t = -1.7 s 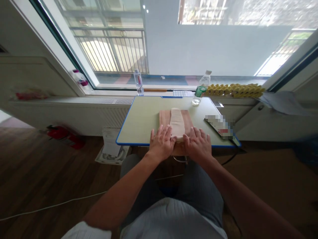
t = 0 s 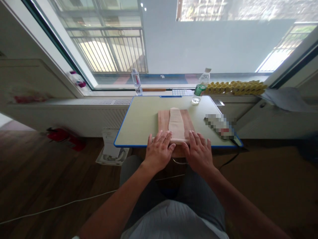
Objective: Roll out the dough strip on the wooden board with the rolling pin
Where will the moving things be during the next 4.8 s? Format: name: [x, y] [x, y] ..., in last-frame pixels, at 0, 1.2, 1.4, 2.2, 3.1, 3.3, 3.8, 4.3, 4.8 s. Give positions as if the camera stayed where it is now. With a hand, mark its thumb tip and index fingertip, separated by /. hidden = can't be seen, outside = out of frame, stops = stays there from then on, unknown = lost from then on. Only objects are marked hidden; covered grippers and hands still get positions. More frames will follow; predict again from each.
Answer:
light wooden rolling pin: [179, 141] [178, 134] [178, 135] [177, 129] [177, 124] stops
left hand: [174, 144]/[172, 133] [175, 127]/[172, 121] [175, 132]/[172, 124] [174, 123]/[171, 117] [171, 113]/[170, 113] [171, 115]/[170, 114] [169, 116]/[168, 111] [171, 120]/[170, 114] [171, 118]/[170, 113]
right hand: [184, 142]/[189, 132] [182, 126]/[187, 121] [182, 132]/[187, 125] [180, 121]/[185, 114] [181, 115]/[186, 112] [182, 116]/[186, 116] [181, 114]/[185, 111] [181, 120]/[186, 115] [182, 118]/[186, 112]

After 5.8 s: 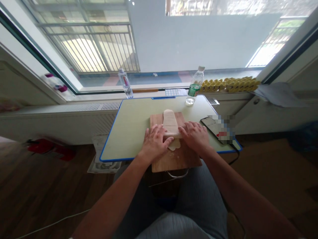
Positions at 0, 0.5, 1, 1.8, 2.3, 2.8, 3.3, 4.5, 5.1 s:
light wooden rolling pin: [173, 135] [172, 132] [171, 128] [171, 128] [172, 129] [170, 127] [172, 134] [172, 128] [173, 136]
left hand: [170, 136]/[167, 131] [163, 120]/[161, 115] [165, 116]/[162, 112] [165, 114]/[162, 110] [165, 117]/[164, 113] [164, 114]/[161, 111] [165, 124]/[163, 117] [165, 116]/[163, 112] [167, 130]/[162, 122]
right hand: [181, 127]/[184, 125] [178, 120]/[181, 116] [177, 116]/[180, 114] [176, 114]/[181, 110] [177, 117]/[181, 111] [175, 114]/[180, 109] [179, 125]/[183, 116] [176, 116]/[180, 113] [179, 131]/[185, 125]

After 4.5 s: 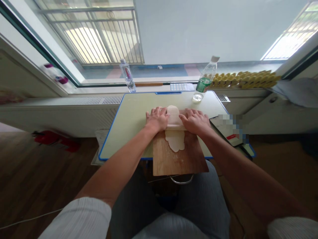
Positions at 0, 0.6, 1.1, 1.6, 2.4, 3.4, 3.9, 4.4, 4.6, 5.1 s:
light wooden rolling pin: [175, 127] [177, 137] [175, 129] [174, 126] [181, 146] [175, 123] [177, 133] [172, 143] [167, 143] [167, 140]
left hand: [169, 114]/[167, 109] [170, 131]/[165, 120] [169, 119]/[167, 112] [169, 114]/[167, 108] [174, 151]/[168, 134] [170, 110]/[166, 104] [174, 131]/[172, 122] [160, 148]/[162, 141] [156, 149]/[157, 141] [159, 143]/[157, 134]
right hand: [181, 115]/[186, 111] [184, 132]/[190, 125] [181, 119]/[186, 113] [179, 113]/[185, 108] [187, 151]/[193, 135] [177, 110]/[184, 105] [181, 128]/[187, 118] [185, 129]/[183, 128] [179, 132]/[180, 124] [177, 130]/[180, 119]

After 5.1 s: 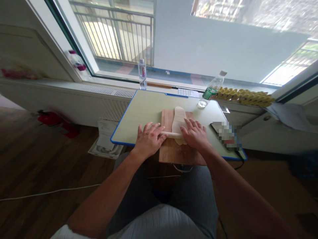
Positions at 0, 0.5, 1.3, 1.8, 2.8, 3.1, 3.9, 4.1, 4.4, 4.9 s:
light wooden rolling pin: [172, 135] [171, 138] [170, 137] [185, 132] [186, 138] [187, 137] [187, 137] [185, 140] [183, 143] [177, 146]
left hand: [166, 135]/[165, 128] [166, 143]/[166, 138] [161, 140]/[165, 136] [186, 117]/[186, 115] [184, 126]/[186, 120] [187, 123]/[189, 117] [186, 124]/[187, 118] [183, 125]/[185, 120] [179, 129]/[180, 123] [170, 137]/[172, 128]
right hand: [183, 127]/[186, 119] [178, 123]/[182, 115] [181, 131]/[181, 126] [190, 137]/[191, 136] [192, 142]/[194, 134] [194, 138]/[196, 132] [192, 140]/[196, 134] [189, 145]/[195, 136] [183, 153]/[190, 140] [176, 166]/[182, 149]

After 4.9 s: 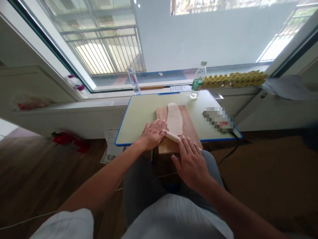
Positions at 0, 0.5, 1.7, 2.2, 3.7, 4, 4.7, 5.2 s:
light wooden rolling pin: [173, 137] [180, 138] [189, 138] [179, 138] [186, 130] [192, 130] [191, 132] [195, 128]
pale flat dough strip: [174, 121] [174, 121] [174, 121] [174, 121] [174, 121] [173, 122] [174, 123] [176, 135]
left hand: [166, 131]/[167, 123] [178, 123]/[182, 116] [193, 120]/[196, 117] [179, 124]/[183, 117] [169, 108]/[169, 103] [174, 108]/[174, 101] [171, 108]/[173, 106] [173, 115]/[177, 117]
right hand: [174, 154]/[178, 139] [183, 147]/[183, 136] [193, 144]/[192, 135] [179, 150]/[177, 136] [193, 142]/[194, 138] [200, 141]/[200, 138] [199, 141]/[199, 139] [204, 138]/[204, 137]

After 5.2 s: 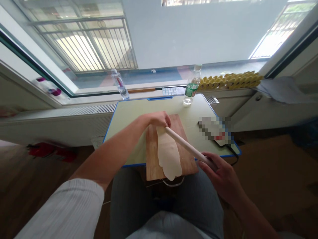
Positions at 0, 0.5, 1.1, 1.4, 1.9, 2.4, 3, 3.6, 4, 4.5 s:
light wooden rolling pin: [189, 147] [184, 155] [176, 152] [173, 151] [172, 145] [166, 147] [168, 143] [168, 147] [168, 137] [167, 140]
left hand: [164, 127]/[169, 129] [169, 121]/[175, 119] [158, 145]/[163, 137] [158, 141]/[162, 135] [161, 129]/[162, 123] [157, 138]/[155, 142] [159, 132]/[161, 125] [161, 139]/[162, 129] [160, 124]/[160, 117] [162, 131]/[161, 123]
right hand: [199, 162]/[200, 157] [198, 165]/[195, 159] [189, 142]/[191, 141] [183, 141]/[183, 137] [181, 134]/[182, 126] [170, 137]/[173, 139] [170, 129]/[171, 121] [172, 137]/[174, 126] [167, 121]/[171, 114] [168, 129]/[171, 119]

